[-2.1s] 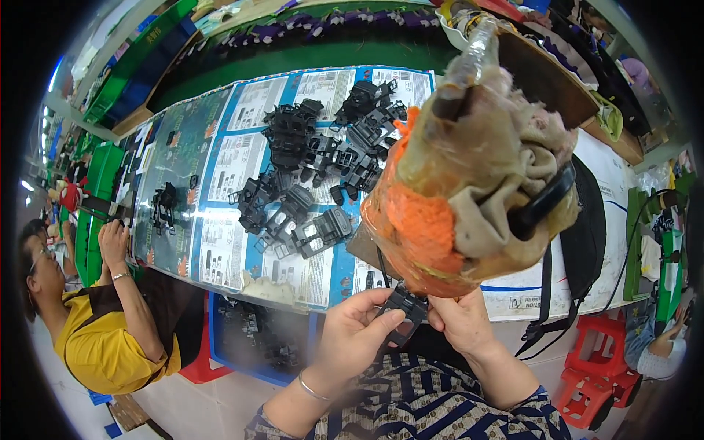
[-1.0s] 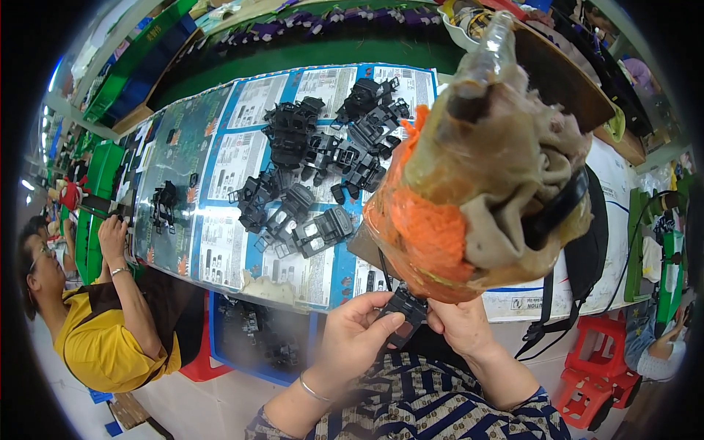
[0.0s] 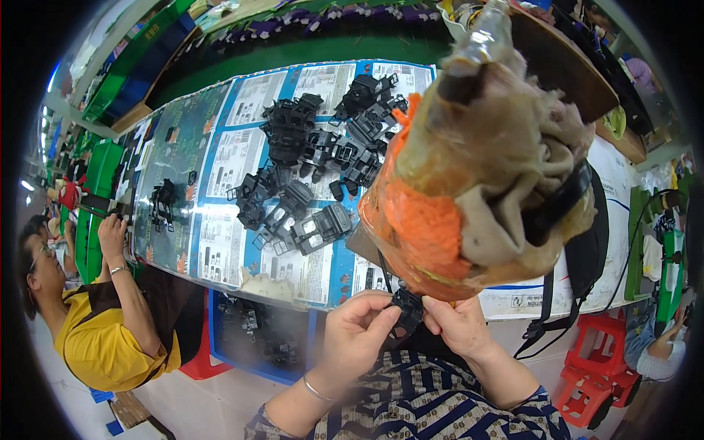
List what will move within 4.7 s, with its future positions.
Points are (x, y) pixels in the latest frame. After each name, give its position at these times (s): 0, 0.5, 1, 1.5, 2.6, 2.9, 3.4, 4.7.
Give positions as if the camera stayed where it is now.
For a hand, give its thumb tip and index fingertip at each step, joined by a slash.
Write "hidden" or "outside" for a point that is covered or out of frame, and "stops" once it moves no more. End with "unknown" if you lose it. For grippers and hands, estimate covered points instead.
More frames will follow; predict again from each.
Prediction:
black plastic toy car body: (406, 311) (380, 302) (384, 304) (385, 303) (384, 306) (385, 306) (379, 329) (373, 360)
orange-handled snips: (452, 305) (431, 303) (427, 323) hidden (424, 322) (425, 324) (424, 310) (411, 351)
left hand: (395, 312)/(399, 307) (368, 303)/(368, 303) (374, 297)/(370, 296) (376, 297)/(371, 297) (374, 298)/(371, 296) (375, 299)/(372, 299) (369, 336)/(364, 332) (386, 379)/(372, 355)
right hand: (427, 297)/(422, 302) (413, 301)/(401, 298) (412, 297)/(398, 290) unknown

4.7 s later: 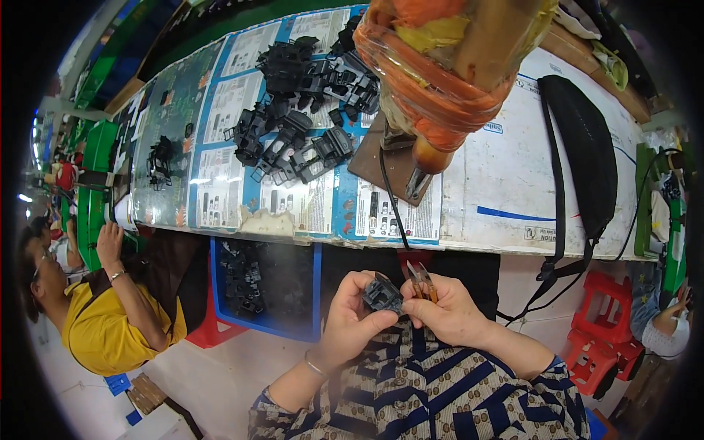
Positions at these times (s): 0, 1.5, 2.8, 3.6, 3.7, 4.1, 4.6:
black plastic toy car body: (382, 296) (371, 290) (403, 342) (403, 309) (403, 309) (405, 305) (405, 301)
orange-handled snips: (422, 284) (403, 290) (419, 321) (420, 303) stops
left hand: (397, 317)/(381, 290) (390, 310)/(362, 290) (397, 356)/(403, 329) (395, 327)/(394, 308) stops
right hand: (404, 305)/(402, 303) (411, 299)/(416, 292) (433, 325)/(440, 318) (426, 311)/(442, 308) (424, 311)/(442, 308) (424, 309)/(442, 303) (423, 308)/(447, 303)

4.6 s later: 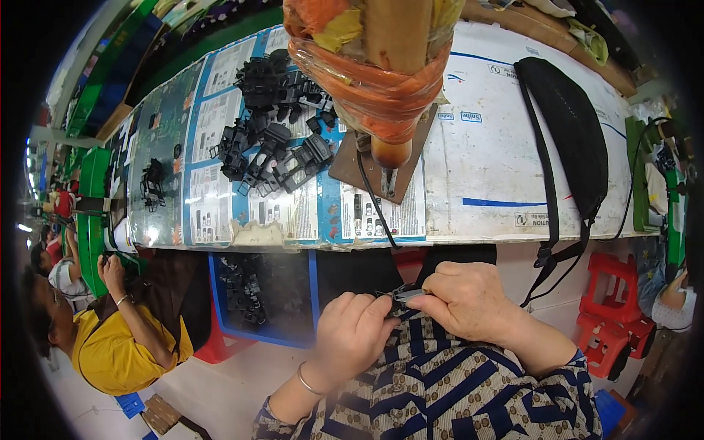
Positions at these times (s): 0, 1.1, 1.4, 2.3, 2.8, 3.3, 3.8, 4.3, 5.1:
black plastic toy car body: (398, 300) (383, 306) (324, 303) hidden hidden hidden hidden hidden hidden
black plastic toy car body: (233, 161) (233, 161) (233, 161) (233, 161) (233, 161) (232, 159) hidden hidden (396, 318)
orange-handled snips: (411, 296) (422, 275) (443, 265) (428, 260) (420, 266) (408, 286) (457, 264) (506, 240) (428, 289)
left hand: (391, 322)/(388, 303) (393, 325)/(376, 304) (324, 309)/(319, 300) (228, 253)/(223, 249) (196, 264)/(188, 262) (237, 175)/(217, 154) (243, 168)/(231, 154) (212, 172)/(208, 162) (389, 337)/(394, 296)
right hand: (415, 305)/(440, 299) (430, 286)/(438, 282) (446, 274)/(448, 276) (434, 267)/(436, 274) (427, 275)/(428, 273) (411, 295)/(414, 289) (427, 300)/(432, 289) (508, 243)/(510, 239) (419, 308)/(408, 301)

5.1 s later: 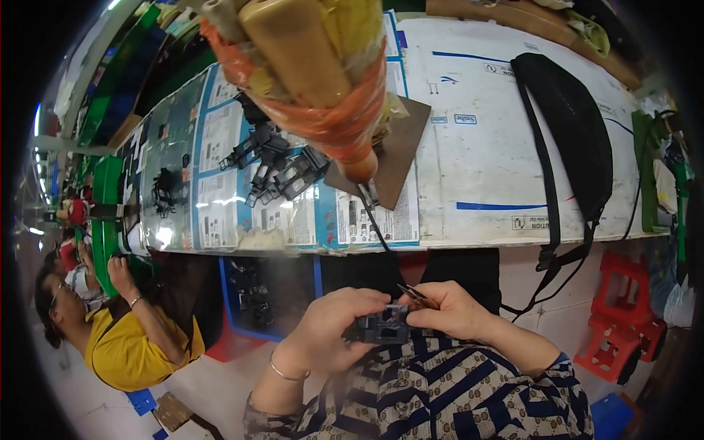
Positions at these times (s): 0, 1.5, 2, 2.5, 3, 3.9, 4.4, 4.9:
black plastic toy car body: (384, 326) (369, 299) (369, 302) (370, 304) (369, 303) (369, 305) (371, 313) (379, 310)
orange-handled snips: (418, 297) (412, 303) (411, 303) (412, 305) (412, 308) (410, 314) (426, 285) (414, 278)
left hand: (378, 344)/(380, 304) (339, 295)/(371, 284) (342, 293)/(365, 291) (344, 297)/(361, 293) (346, 301)/(361, 296) (346, 307)/(362, 299) (353, 307)/(368, 296) (363, 300)/(374, 288)
right hand: (408, 316)/(399, 309) (392, 325)/(387, 312) (393, 324)/(392, 317) (393, 326)/(393, 320) (392, 328)/(394, 321) (394, 329)/(395, 319) (409, 304)/(399, 292) (400, 295)/(396, 297)

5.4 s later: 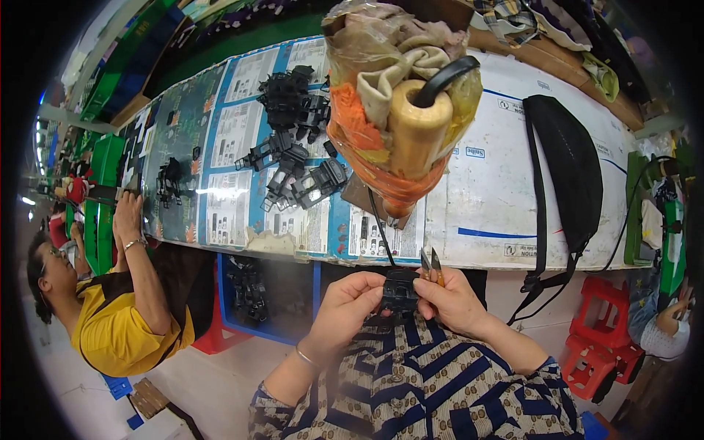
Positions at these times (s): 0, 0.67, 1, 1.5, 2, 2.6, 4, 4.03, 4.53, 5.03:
black plastic toy car body: (398, 295) (407, 273) (412, 274) (413, 271) (413, 267) (420, 278) (402, 326) (402, 326) (402, 334) (401, 336)
orange-handled snips: (432, 268) (439, 250) (443, 250) (442, 244) (442, 241) (452, 252) (417, 315) stops
left hand: (381, 287)/(393, 283) (390, 267)/(396, 268) (392, 268)/(397, 267) (393, 267)/(396, 267) (393, 266)/(396, 263) (396, 285)/(401, 278) (391, 331)/(392, 317) stops
right hand: (418, 281)/(416, 293) (424, 258)/(415, 258) (428, 259)/(422, 255) (428, 254)/(423, 251) (427, 245)/(421, 249) (435, 266)/(434, 269) (429, 326)/(434, 303) stops

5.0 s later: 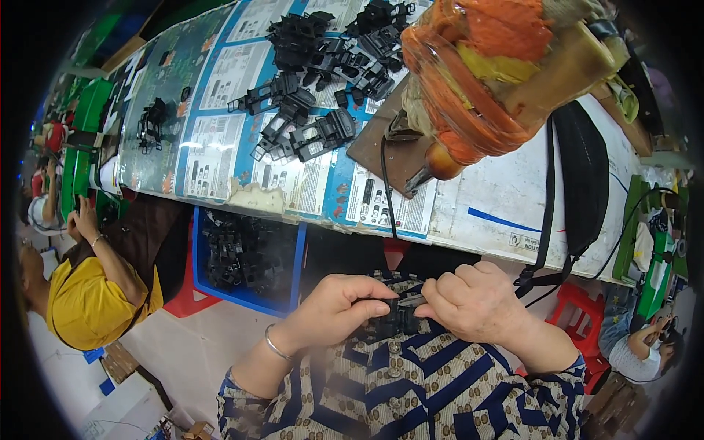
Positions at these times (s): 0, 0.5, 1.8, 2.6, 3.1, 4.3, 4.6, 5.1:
black plastic toy car body: (396, 318) (395, 319) (397, 320) (398, 324) (407, 276) (410, 252) (407, 244) (404, 235)
orange-handled snips: (414, 300) (415, 302) (418, 300) (424, 296) (440, 260) (443, 221) hidden hidden
left hand: (385, 306)/(393, 298) (386, 307)/(396, 300) (385, 311)/(398, 302) (388, 327)/(387, 315) (389, 285)/(390, 272) (396, 239)/(403, 237) (396, 229)/(404, 228) (392, 208)/(404, 205)
right hand: (426, 313)/(436, 291) (427, 311)/(434, 291) (426, 305)/(435, 296) (404, 309)/(396, 302) (431, 273)/(417, 266) (428, 226)/(418, 229) (426, 212)/(415, 215) (426, 192)/(416, 200)

